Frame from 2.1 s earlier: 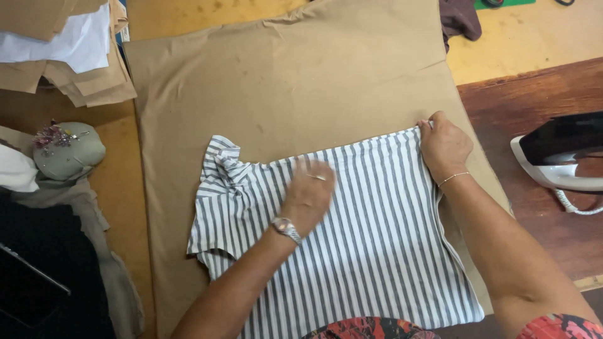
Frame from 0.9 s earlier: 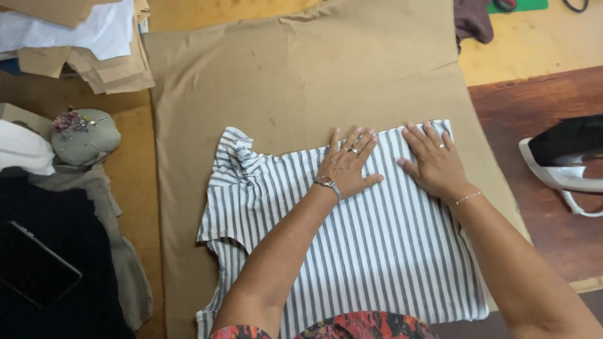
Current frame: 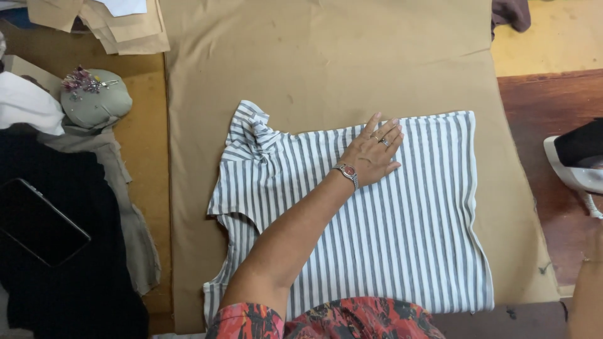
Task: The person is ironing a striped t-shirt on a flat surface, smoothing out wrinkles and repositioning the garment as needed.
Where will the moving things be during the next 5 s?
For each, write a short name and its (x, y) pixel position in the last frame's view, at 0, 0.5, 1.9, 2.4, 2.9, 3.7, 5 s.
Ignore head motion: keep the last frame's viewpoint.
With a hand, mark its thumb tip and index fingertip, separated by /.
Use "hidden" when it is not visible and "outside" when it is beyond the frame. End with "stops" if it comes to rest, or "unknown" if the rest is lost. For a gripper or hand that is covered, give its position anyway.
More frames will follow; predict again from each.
white and grey striped t-shirt: (353, 218) (351, 216) (352, 222) (346, 231) (344, 231) (341, 224) (329, 229)
purple and white steam iron: (579, 158) (499, 187) (350, 148) (355, 180) (363, 188) (270, 180) (230, 217)
left hand: (403, 164)/(402, 135) (345, 136)/(346, 128) (274, 122)/(266, 115) (228, 168)/(233, 182) (216, 161)/(219, 172) (207, 164)/(202, 164) (190, 221)/(183, 223)

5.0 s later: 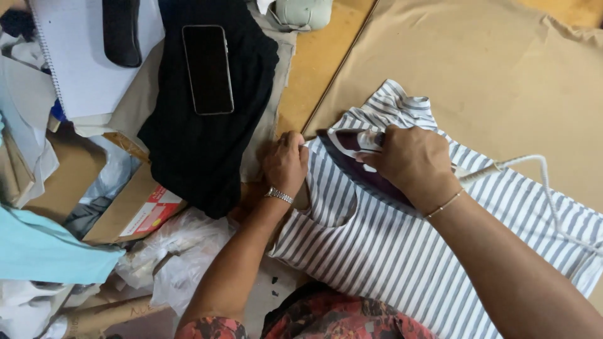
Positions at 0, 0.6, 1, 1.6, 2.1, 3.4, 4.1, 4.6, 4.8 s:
white and grey striped t-shirt: (424, 235) (420, 242) (428, 241) (423, 240) (421, 242) (416, 237) (416, 236) (448, 240) (448, 240)
purple and white steam iron: (382, 168) (386, 162) (441, 203) (526, 243) (494, 186) outside outside outside outside
left hand: (304, 149)/(300, 147) (304, 152)/(311, 150) (303, 151)/(309, 149) (297, 152)/(305, 150) (297, 152)/(305, 150) (295, 152)/(303, 150) (295, 150)/(302, 148) (402, 171)/(403, 168) (463, 194)/(466, 192)
right hand: (361, 158)/(392, 147) (368, 156)/(395, 141) (426, 198)/(456, 187) (521, 238)/(554, 236) (486, 181)/(515, 169) outside outside outside outside

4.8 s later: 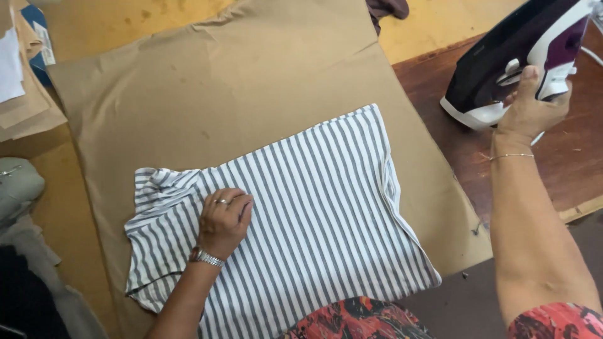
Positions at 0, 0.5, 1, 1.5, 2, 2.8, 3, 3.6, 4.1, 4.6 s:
white and grey striped t-shirt: (287, 231) (276, 223) (275, 226) (275, 227) (277, 221) (281, 224) (283, 225) (285, 220) (285, 224) (286, 231)
purple and white steam iron: (516, 66) (493, 99) (493, 99) (493, 99) (500, 92) (391, 279) (424, 264) (429, 255) (390, 173) (382, 149)
left hand: (250, 200)/(251, 198) (358, 222)/(359, 197) (388, 268)/(386, 244) (391, 206)/(397, 203) (385, 188)/(386, 194) (392, 191)/(398, 192) (397, 176)/(398, 177) (364, 96)/(357, 104) (362, 103)/(354, 106) (336, 111)/(331, 101)
right hand: (533, 62)/(543, 72) (415, 241)/(427, 233) (417, 259)/(430, 233) (418, 254)/(428, 232) (500, 108)/(533, 103) (370, 295)/(399, 288) (406, 266)/(437, 258) (415, 253)/(449, 252) (383, 158)/(416, 162) (377, 126)/(407, 129)

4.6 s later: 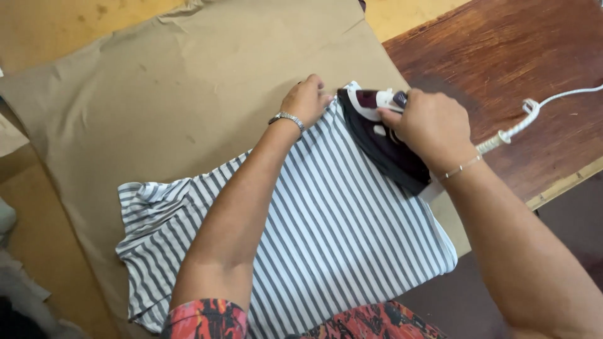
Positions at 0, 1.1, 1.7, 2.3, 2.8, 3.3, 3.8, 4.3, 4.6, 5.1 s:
white and grey striped t-shirt: (292, 231) (288, 236) (292, 238) (300, 241) (299, 240) (301, 241) (298, 236) (291, 233) (293, 234) (298, 228)
purple and white steam iron: (388, 137) (361, 196) (363, 126) (319, 171) (319, 159) (303, 165) (372, 140) (420, 145) (492, 151) (584, 41)
left hand: (331, 100)/(325, 89) (282, 133)/(276, 146) (198, 179)/(179, 190) (196, 178)/(179, 184) (193, 180)/(176, 189) (192, 181)/(175, 193) (192, 182)/(174, 194) (189, 181)/(172, 197) (189, 182)/(173, 197) (312, 128)/(295, 123)
right hand: (380, 113)/(411, 112) (357, 202)/(389, 183) (345, 102)/(380, 96) (303, 164)/(329, 141) (305, 151)/(329, 130) (288, 161)/(315, 137) (357, 121)/(400, 114) (401, 113)/(439, 121) (485, 115)/(523, 131) (576, 54)/(598, 52)

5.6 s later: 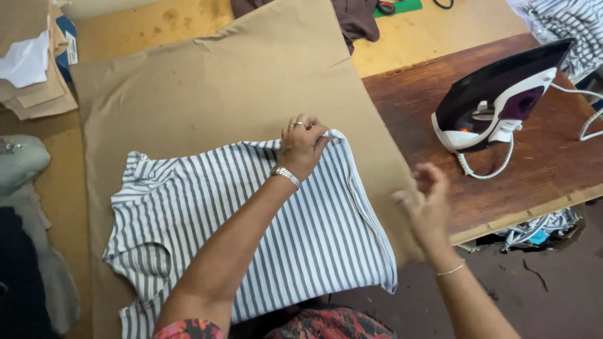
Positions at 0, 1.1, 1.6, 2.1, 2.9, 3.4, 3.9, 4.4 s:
white and grey striped t-shirt: (259, 231) (88, 304) (174, 216) (245, 182) (252, 194) (248, 189) (243, 186) (250, 190)
right hand: (402, 190)/(433, 166) (359, 77)/(349, 95) (429, 155)/(449, 133) (382, 213)/(387, 194) (371, 240)/(382, 226) (382, 244)/(380, 239) (365, 240)/(358, 225) (498, 150)/(542, 138)

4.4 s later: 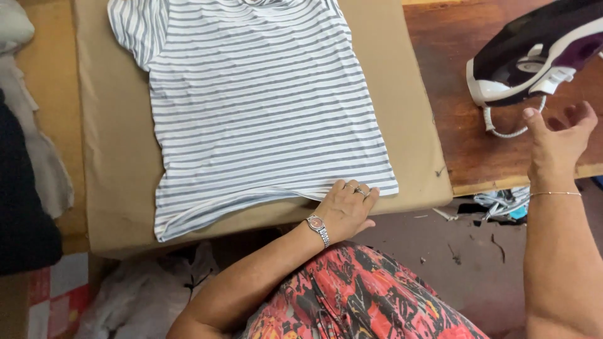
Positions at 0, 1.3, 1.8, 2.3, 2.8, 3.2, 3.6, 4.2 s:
white and grey striped t-shirt: (264, 108) (273, 124) (269, 120) (273, 116) (273, 113) (269, 108) (276, 109) (274, 102)
purple and white steam iron: (535, 55) (416, 209) (420, 202) (394, 208) (371, 216) (363, 220) (377, 215) (354, 223)
left hand: (374, 225)/(376, 190) (305, 227)/(300, 215) (327, 188)/(324, 199) (293, 198)/(297, 197) (274, 199)/(272, 202) (273, 206)/(251, 203) (200, 225)/(167, 234) (148, 242)/(147, 241)
right hand: (530, 108)/(580, 101) (405, 194)/(404, 170) (412, 181)/(434, 166) (389, 189)/(388, 158) (358, 189)/(382, 167) (346, 192)/(369, 168) (360, 188)/(382, 164) (335, 185)/(362, 165)

